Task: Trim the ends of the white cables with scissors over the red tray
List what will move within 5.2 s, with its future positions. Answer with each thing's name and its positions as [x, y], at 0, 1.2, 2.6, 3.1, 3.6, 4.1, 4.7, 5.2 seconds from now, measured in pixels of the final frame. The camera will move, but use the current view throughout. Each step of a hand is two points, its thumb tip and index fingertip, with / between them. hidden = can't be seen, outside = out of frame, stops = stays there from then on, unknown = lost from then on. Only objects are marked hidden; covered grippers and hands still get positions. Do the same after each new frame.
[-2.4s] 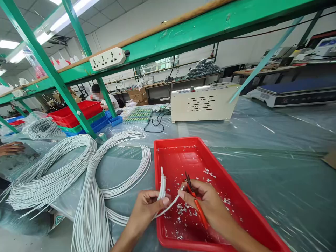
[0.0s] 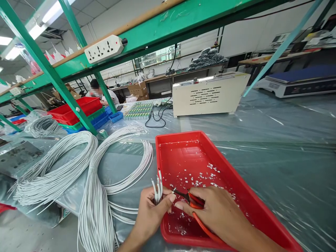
red-handled scissors: [194, 206] [197, 203] [224, 242] [213, 235] [209, 223] [201, 211] [208, 215] [212, 227]
small bunch of white cables: [158, 195] [164, 198] [150, 188] stops
left hand: [176, 194]/[176, 202] [183, 200]/[184, 202] [176, 199]/[182, 210] [182, 205]/[188, 223] [179, 206]/[191, 215] [177, 208]/[180, 205] [180, 203]/[183, 206] [184, 204]/[188, 215]
right hand: [178, 199]/[202, 209] [178, 197]/[180, 199] [202, 244]/[211, 249] [203, 230]/[209, 243] [190, 224]/[199, 234] [186, 216]/[203, 231] [189, 209]/[198, 232] [204, 220]/[194, 220]

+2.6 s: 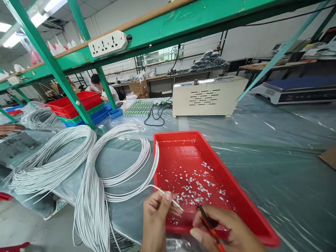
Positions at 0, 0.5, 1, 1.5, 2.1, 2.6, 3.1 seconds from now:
red-handled scissors: [211, 228] [201, 223] [199, 212] [193, 201] [198, 204] [202, 216] [205, 206]
left hand: [170, 190]/[175, 201] [175, 195]/[179, 212] [173, 197]/[183, 205] [171, 198]/[174, 195] [174, 193]/[176, 197] [177, 194]/[180, 205] [177, 199]/[184, 210]
right hand: [191, 230]/[198, 235] [193, 219]/[198, 229] [182, 213]/[189, 221] [179, 204]/[193, 218] [182, 199]/[189, 219] [194, 210]/[185, 209] [195, 195]/[197, 205]

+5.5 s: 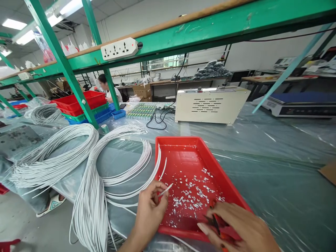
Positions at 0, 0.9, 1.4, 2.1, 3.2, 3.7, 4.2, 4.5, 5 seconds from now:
red-handled scissors: [217, 228] [189, 215] stops
single white cable: [164, 192] [163, 203] [166, 206] stops
left hand: [167, 190]/[169, 188] [170, 202]/[173, 218] [172, 205]/[174, 213] [170, 204]/[173, 215] [164, 210]/[170, 199] [168, 209]/[173, 207] [165, 210]/[170, 207] [165, 210]/[171, 208] [167, 212]/[171, 204]
right hand: [199, 217]/[209, 220] [175, 210]/[191, 216] [177, 209]/[191, 221] [181, 208]/[189, 217] [177, 201]/[176, 209] [172, 205]/[170, 206] [173, 207]/[170, 206] [172, 206]/[169, 203] [174, 204]/[173, 206]

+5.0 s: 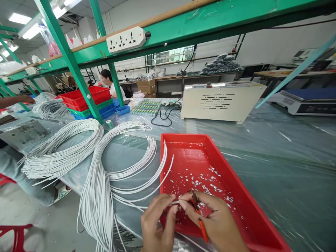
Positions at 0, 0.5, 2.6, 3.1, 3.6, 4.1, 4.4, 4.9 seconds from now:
red-handled scissors: [199, 215] [200, 228] hidden hidden hidden [196, 211] [194, 212] [197, 218]
single white cable: [174, 203] [174, 208] hidden hidden [175, 209] [169, 205] [172, 206] [170, 209]

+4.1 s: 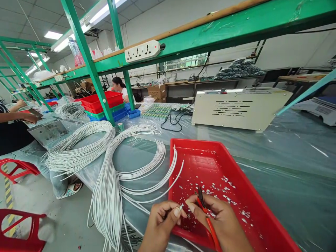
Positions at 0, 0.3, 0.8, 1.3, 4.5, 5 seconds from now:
red-handled scissors: [207, 217] [205, 218] [208, 224] [203, 231] hidden hidden
single white cable: [179, 208] [181, 210] [180, 212] [172, 204] [165, 200] [167, 200]
left hand: [181, 208]/[188, 219] [181, 211]/[185, 213] [181, 217]/[186, 215] [178, 208]/[186, 217] [169, 203]/[176, 217] [173, 205]/[179, 216]
right hand: [188, 203]/[187, 210] [184, 209]/[183, 213] [191, 209]/[193, 217] [195, 227]/[192, 236] unknown

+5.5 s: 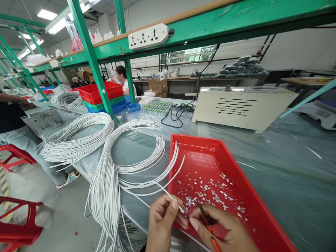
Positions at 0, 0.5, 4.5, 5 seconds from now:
right hand: [190, 215]/[194, 227] [187, 215]/[187, 227] unknown

